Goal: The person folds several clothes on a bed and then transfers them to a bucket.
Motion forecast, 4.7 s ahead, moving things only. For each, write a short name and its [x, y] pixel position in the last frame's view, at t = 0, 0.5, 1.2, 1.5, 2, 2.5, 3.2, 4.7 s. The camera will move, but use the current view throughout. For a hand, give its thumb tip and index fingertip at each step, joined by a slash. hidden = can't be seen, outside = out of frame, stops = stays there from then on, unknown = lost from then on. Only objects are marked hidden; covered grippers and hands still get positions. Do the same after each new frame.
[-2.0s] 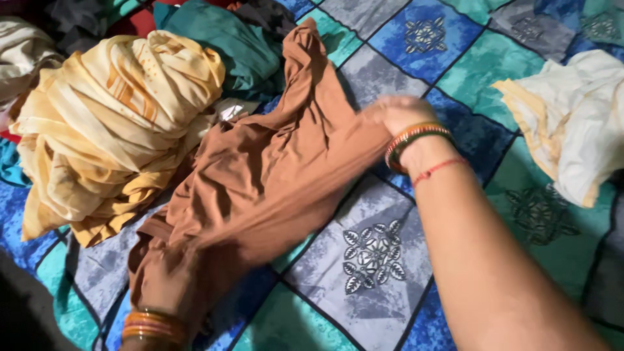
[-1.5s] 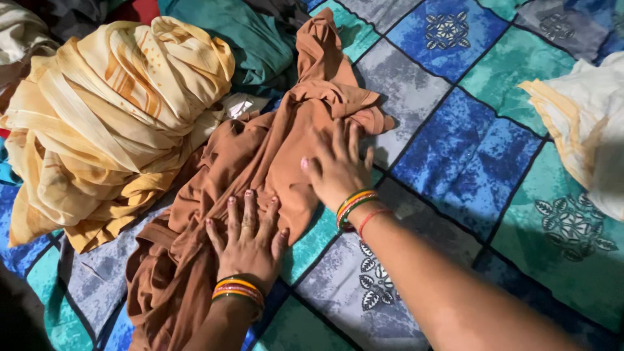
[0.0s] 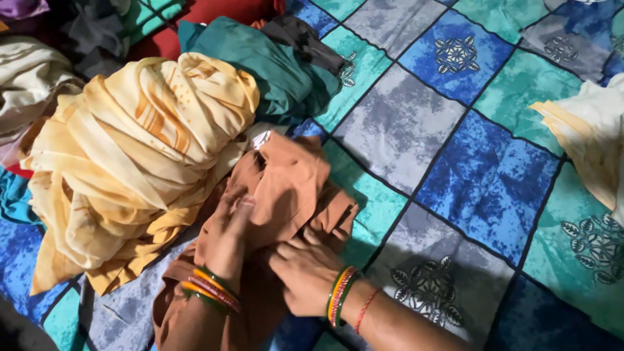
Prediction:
brown garment: [273, 219] [253, 235] [260, 244] [267, 252] [263, 238] [289, 209] [278, 238] [95, 106]
left hand: [228, 198]/[240, 189] [236, 234]/[223, 210] [238, 314]/[202, 291] [203, 308]/[194, 290] [153, 269]/[184, 256] [290, 197]/[279, 167] [240, 205]/[222, 175] [10, 116]/[29, 90]
right hand: [290, 283]/[271, 255] [251, 215]/[257, 167] [216, 284]/[206, 239] outside/[192, 300] [216, 283]/[235, 246] [306, 162]/[312, 133] [280, 221]/[298, 214] [137, 98]/[121, 75]

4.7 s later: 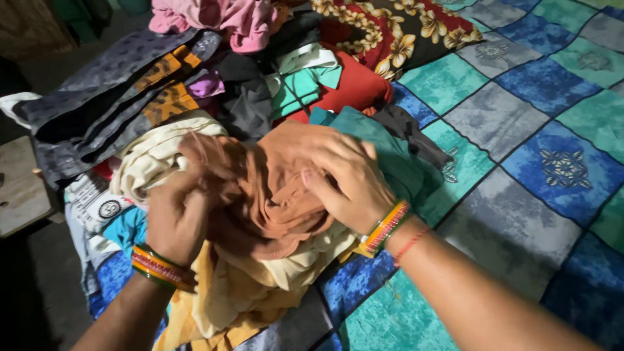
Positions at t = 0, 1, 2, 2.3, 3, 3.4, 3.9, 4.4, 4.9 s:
brown garment: [273, 190] [291, 190] hidden hidden hidden [240, 160] stops
left hand: [213, 192]/[228, 171] [277, 187]/[273, 160] outside outside outside outside outside unknown
right hand: [309, 189]/[296, 167] [313, 192]/[317, 154] outside outside outside outside unknown

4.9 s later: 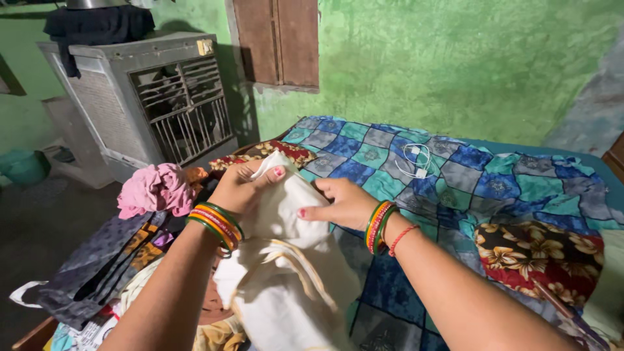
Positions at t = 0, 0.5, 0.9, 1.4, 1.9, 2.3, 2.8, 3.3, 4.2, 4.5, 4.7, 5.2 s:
white cloth with yellow border: [288, 258] [253, 247] [248, 239] [278, 246] [239, 285] [234, 286] [267, 262] [268, 292] [295, 344] outside outside outside
left hand: [278, 172]/[283, 177] [174, 152]/[180, 152] [165, 183]/[175, 190] [255, 212]/[249, 177] [215, 204]/[226, 187] [195, 227]/[197, 215] [246, 210]/[244, 194] [251, 299]/[257, 284] [269, 315]/[257, 314] [274, 313]/[256, 305] [296, 322]/[289, 304] [308, 325]/[302, 306]
right hand: [301, 211]/[302, 201] [298, 215]/[301, 198] [288, 165]/[281, 173] [285, 158]/[275, 149] [227, 211]/[239, 185] [209, 213]/[220, 204] [261, 196]/[271, 192] [274, 301]/[280, 291] [299, 305]/[303, 296] [307, 288]/[306, 281] [314, 311]/[311, 293] [314, 318]/[314, 300]

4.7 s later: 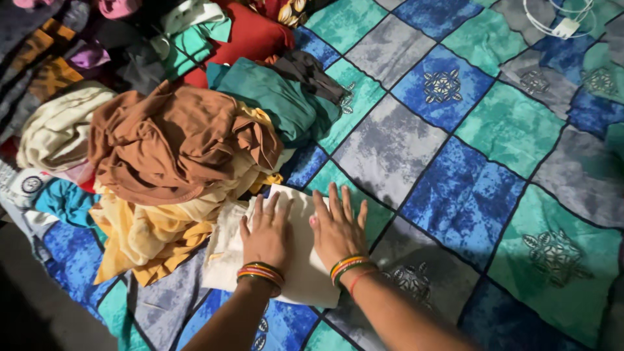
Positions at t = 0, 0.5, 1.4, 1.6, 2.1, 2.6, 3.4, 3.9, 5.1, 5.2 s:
white cloth with yellow border: [283, 249] [283, 251] [251, 270] [193, 247] [148, 106] [144, 124] [167, 105] stops
left hand: [287, 223]/[282, 197] [303, 229]/[301, 201] [217, 251]/[221, 241] [149, 227]/[172, 218] [117, 98]/[110, 101] [152, 102]/[139, 78] [160, 125]/[149, 98] [133, 98]/[133, 88] outside outside
right hand: [314, 218]/[316, 191] [315, 223]/[320, 198] [250, 241]/[251, 237] [189, 207]/[192, 198] [153, 44]/[126, 25] [174, 105]/[171, 81] [171, 113]/[168, 86] [144, 101]/[159, 75] outside outside

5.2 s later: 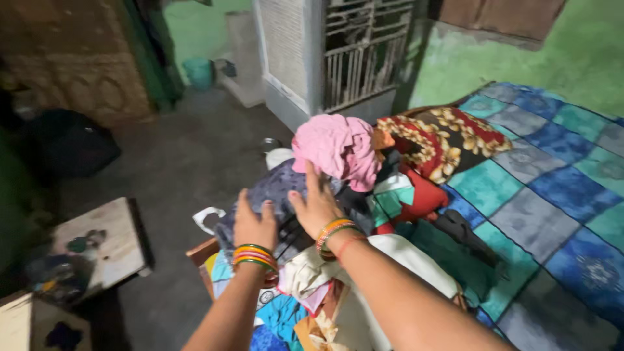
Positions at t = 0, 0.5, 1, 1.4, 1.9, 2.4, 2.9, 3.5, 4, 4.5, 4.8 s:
folded grey patterned and cream cloth bundle: [278, 210] [278, 210] [280, 205] [281, 209] [282, 217] [279, 220] [274, 224] [271, 230] [283, 210] [306, 206] [336, 213]
left hand: [269, 200]/[244, 188] [263, 204]/[233, 195] [269, 218]/[222, 234] [266, 218]/[250, 231] [264, 216]/[252, 229] [255, 234]/[254, 234] [254, 247]/[246, 247] [246, 244]/[249, 245] [257, 215]/[262, 218] [279, 201]/[286, 206] [301, 205]/[307, 208]
right hand: [294, 192]/[312, 155] [292, 178]/[308, 153] [306, 187]/[345, 176] [298, 197]/[327, 197] [308, 202]/[316, 205] [308, 215]/[323, 211] [291, 224]/[318, 225] [288, 238]/[288, 237] [308, 210]/[299, 215] [333, 195]/[326, 207] [371, 205]/[356, 215]

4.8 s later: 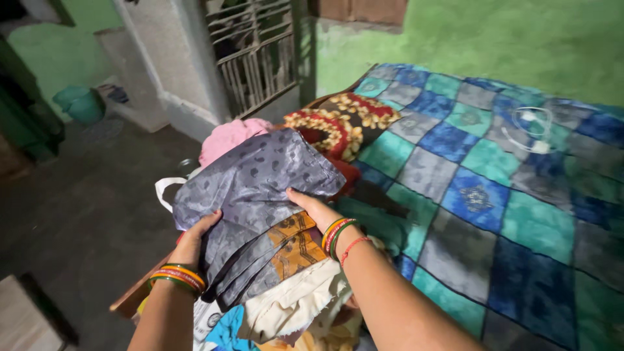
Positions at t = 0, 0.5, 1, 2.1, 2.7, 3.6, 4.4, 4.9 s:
folded grey patterned and cream cloth bundle: [255, 210] [378, 216] [409, 223] [386, 214] outside hidden hidden hidden
left hand: [218, 213]/[228, 214] [337, 204]/[341, 209] [367, 214]/[364, 217] [340, 198]/[345, 203] outside/[609, 240] unknown
right hand: [288, 192]/[277, 206] [432, 194]/[412, 211] [479, 202]/[452, 221] [457, 194]/[431, 210] outside unknown

